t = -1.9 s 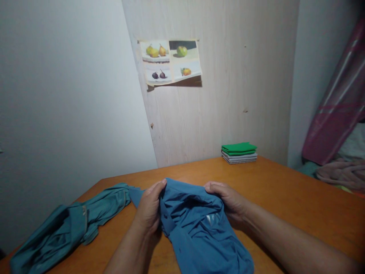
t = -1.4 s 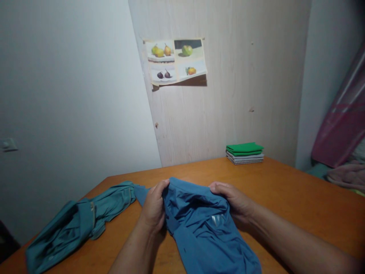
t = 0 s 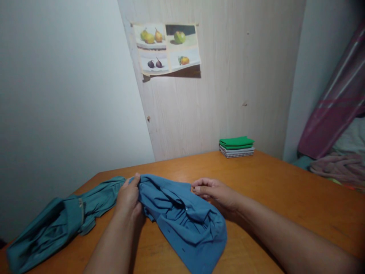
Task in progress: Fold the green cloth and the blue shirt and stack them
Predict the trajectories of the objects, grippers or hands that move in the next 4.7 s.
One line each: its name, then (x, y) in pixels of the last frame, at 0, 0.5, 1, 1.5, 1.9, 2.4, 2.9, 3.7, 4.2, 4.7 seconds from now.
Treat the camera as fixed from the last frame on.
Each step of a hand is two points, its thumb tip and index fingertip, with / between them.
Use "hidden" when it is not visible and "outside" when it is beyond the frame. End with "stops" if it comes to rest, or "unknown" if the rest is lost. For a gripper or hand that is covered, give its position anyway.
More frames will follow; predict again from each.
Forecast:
blue polo shirt: (184, 218) (181, 219) (183, 216) (181, 208) (181, 206) (184, 212) (183, 212) (178, 207) (178, 207) (174, 207)
left hand: (141, 175)/(141, 175) (142, 174)/(142, 175) (138, 173)/(137, 175) (134, 172)/(132, 179) (135, 171)/(134, 178) (169, 177)/(170, 172) (187, 190)/(184, 189) (172, 186)/(170, 185) (169, 185)/(167, 186) (165, 179)/(163, 184)
right hand: (196, 190)/(195, 190) (192, 211)/(197, 207) (200, 201)/(199, 196) (203, 190)/(202, 188) (203, 189)/(202, 187) (200, 193)/(198, 190) (199, 192)/(198, 194) (200, 191)/(200, 188) (199, 195)/(200, 191) (204, 205)/(201, 200)

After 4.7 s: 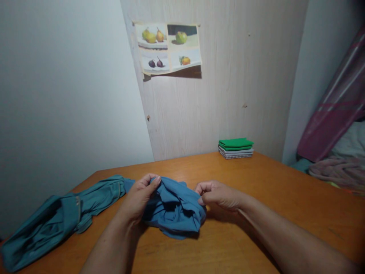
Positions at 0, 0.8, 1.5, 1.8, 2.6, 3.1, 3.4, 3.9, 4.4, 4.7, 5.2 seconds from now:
blue polo shirt: (171, 206) (174, 205) (176, 204) (176, 205) (175, 202) (171, 193) (172, 191) (170, 188) (174, 196) (176, 199) (179, 206)
left hand: (163, 179)/(161, 183) (173, 182)/(170, 186) (180, 182)/(180, 193) (179, 182)/(179, 187) (175, 179)/(177, 185) (151, 172)/(153, 172) (150, 171)/(152, 172) (148, 171)/(150, 171) (160, 175)/(164, 175) (167, 178)/(171, 181) (190, 196)/(192, 199)
right hand: (201, 205)/(199, 200) (194, 192)/(199, 193) (196, 184)/(199, 191) (193, 190)/(196, 194) (195, 188)/(197, 189) (201, 179)/(203, 182) (203, 175)/(205, 179) (205, 173)/(207, 177) (203, 176)/(206, 179) (200, 179)/(200, 179) (195, 189)/(189, 178)

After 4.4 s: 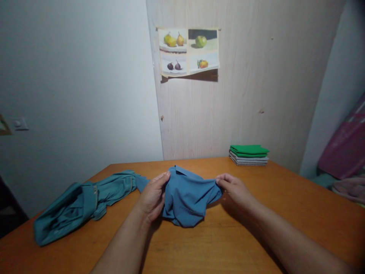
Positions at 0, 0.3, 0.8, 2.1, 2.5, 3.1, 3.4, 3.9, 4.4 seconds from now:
blue polo shirt: (185, 196) (187, 200) (190, 207) (188, 205) (189, 206) (197, 213) (194, 207) stops
left hand: (173, 174)/(177, 174) (180, 178)/(183, 181) (203, 199)/(204, 201) (157, 173)/(155, 175) (160, 183)/(155, 182) (197, 191)/(196, 181) (181, 187)/(180, 182) (180, 190)/(175, 200) (183, 201)/(178, 209)
right hand: (215, 180)/(217, 184) (211, 182)/(211, 182) (208, 192)/(201, 180) (217, 200)/(220, 201) (212, 203)/(213, 208) (206, 201)/(198, 190) (218, 182)/(217, 181) (223, 177)/(224, 176) (223, 177)/(225, 179)

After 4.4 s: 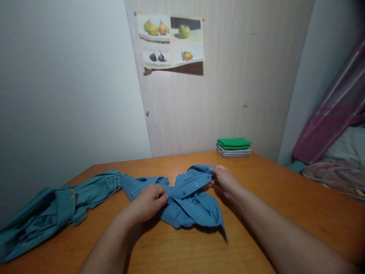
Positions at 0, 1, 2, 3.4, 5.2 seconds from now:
blue polo shirt: (181, 200) (176, 212) (179, 211) (180, 180) (184, 229)
left hand: (170, 197)/(165, 205) (175, 204)/(176, 211) (178, 188)/(175, 187) (124, 158)/(126, 165) (168, 174)/(166, 169)
right hand: (209, 170)/(211, 172) (193, 225)/(187, 223) (204, 188)/(212, 193) (239, 146)/(228, 152) (212, 160)/(211, 158)

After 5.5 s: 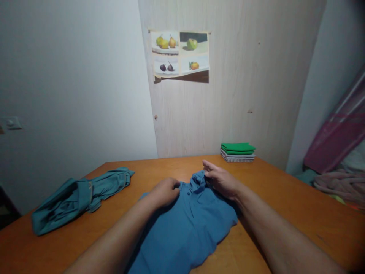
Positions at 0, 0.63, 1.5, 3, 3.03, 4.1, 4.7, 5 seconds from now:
right hand: (206, 175)/(202, 161) (202, 174)/(198, 165) (196, 190)/(191, 185) (195, 199)/(189, 196) (197, 200)/(189, 197) (198, 193)/(193, 194) (195, 194)/(195, 195) (195, 198)/(194, 195)

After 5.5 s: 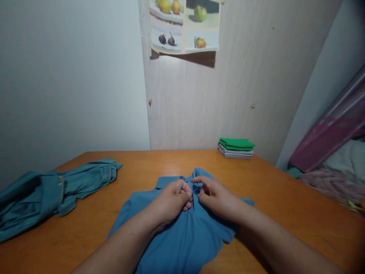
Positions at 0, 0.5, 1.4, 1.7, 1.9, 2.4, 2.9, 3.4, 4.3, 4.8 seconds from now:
left hand: (192, 196)/(191, 194) (190, 198)/(191, 196) (191, 195)/(193, 195) (193, 194)/(193, 195) (194, 196)/(194, 195) (194, 192)/(190, 193) (189, 194)/(188, 190) (192, 195)/(188, 184) stops
right hand: (199, 195)/(192, 189) (201, 191)/(196, 190) (199, 192)/(196, 193) (199, 191)/(198, 192) (199, 192)/(200, 195) (197, 200)/(195, 199) (196, 200)/(195, 200) (196, 199)/(196, 201) (193, 197)/(194, 199) (193, 197)/(195, 198)

